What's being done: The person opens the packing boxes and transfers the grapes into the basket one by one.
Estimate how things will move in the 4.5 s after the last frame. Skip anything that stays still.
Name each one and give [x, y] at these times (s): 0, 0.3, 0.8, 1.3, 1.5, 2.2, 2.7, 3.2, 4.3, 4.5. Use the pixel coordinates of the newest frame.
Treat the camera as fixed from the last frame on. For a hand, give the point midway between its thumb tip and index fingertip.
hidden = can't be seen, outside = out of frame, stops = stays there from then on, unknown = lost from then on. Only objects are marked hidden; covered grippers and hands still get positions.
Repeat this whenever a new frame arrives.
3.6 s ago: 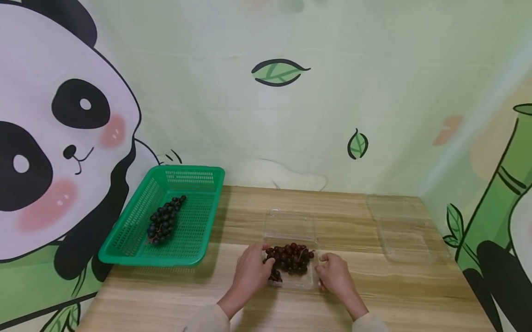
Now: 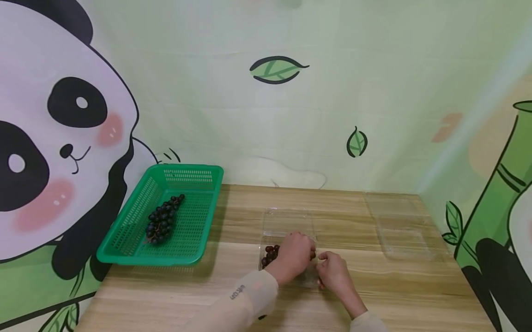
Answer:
bunch of red grapes: [275, 255] [287, 259] [281, 266] [275, 267] [271, 268] [272, 262] [275, 255] [272, 247] [278, 224] [278, 224]
left hand: [305, 247] [303, 241] [297, 235] [293, 230] [291, 228] [289, 222] [287, 215] [287, 208] [284, 190] [284, 190]

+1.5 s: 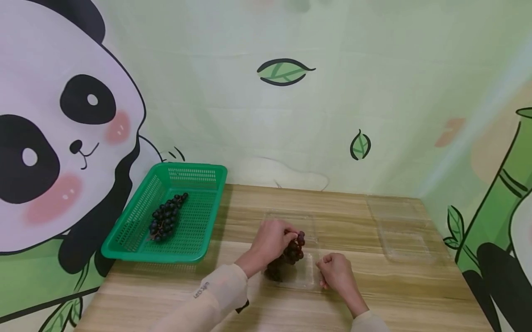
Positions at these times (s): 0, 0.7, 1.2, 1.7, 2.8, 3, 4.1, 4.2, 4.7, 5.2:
bunch of red grapes: [288, 255] [290, 248] [288, 241] [289, 232] [285, 216] [285, 216] [258, 210] [255, 210] [236, 208] [214, 206]
left hand: [294, 229] [292, 223] [290, 215] [291, 208] [289, 190] [288, 190] [260, 183] [256, 183] [237, 181] [214, 179]

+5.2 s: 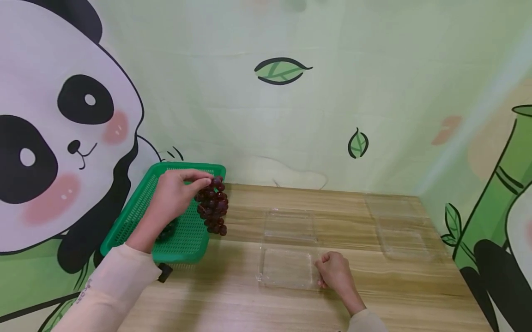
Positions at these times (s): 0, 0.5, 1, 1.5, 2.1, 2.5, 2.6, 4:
bunch of red grapes: [213, 206] [194, 206] [177, 207] [171, 211] [173, 209] [178, 202] [180, 200] [189, 181]
left hand: [212, 178] [193, 177] [177, 180] [171, 184] [175, 181] [179, 176] [181, 175] [188, 157]

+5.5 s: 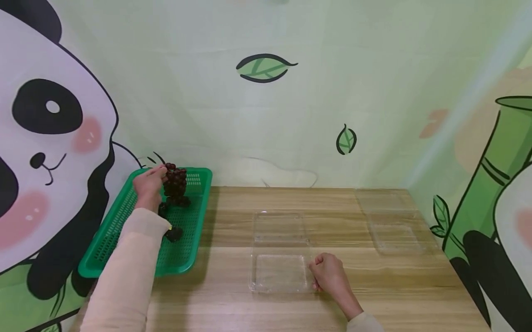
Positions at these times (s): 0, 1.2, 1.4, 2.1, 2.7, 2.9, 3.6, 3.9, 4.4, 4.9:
bunch of red grapes: [175, 185] [179, 197] [179, 199] [179, 206] [180, 209] [180, 211] [179, 218] [181, 222] stops
left hand: [171, 166] [173, 179] [173, 182] [173, 187] [175, 194] [174, 197] [165, 212] [166, 217] [168, 226] [165, 229]

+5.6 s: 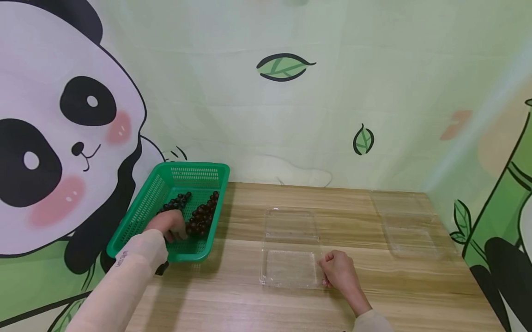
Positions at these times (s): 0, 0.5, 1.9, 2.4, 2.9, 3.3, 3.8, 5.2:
clear plastic clamshell box: [292, 247] [293, 247] [297, 245] [301, 242] [301, 237] [301, 231] [301, 224] [300, 217]
left hand: [188, 230] [189, 226] [203, 214] [216, 215] [232, 219] [244, 224] [250, 227] [249, 222]
right hand: [313, 256] [314, 256] [316, 252] [320, 248] [321, 244] [320, 238] [321, 232] [326, 212]

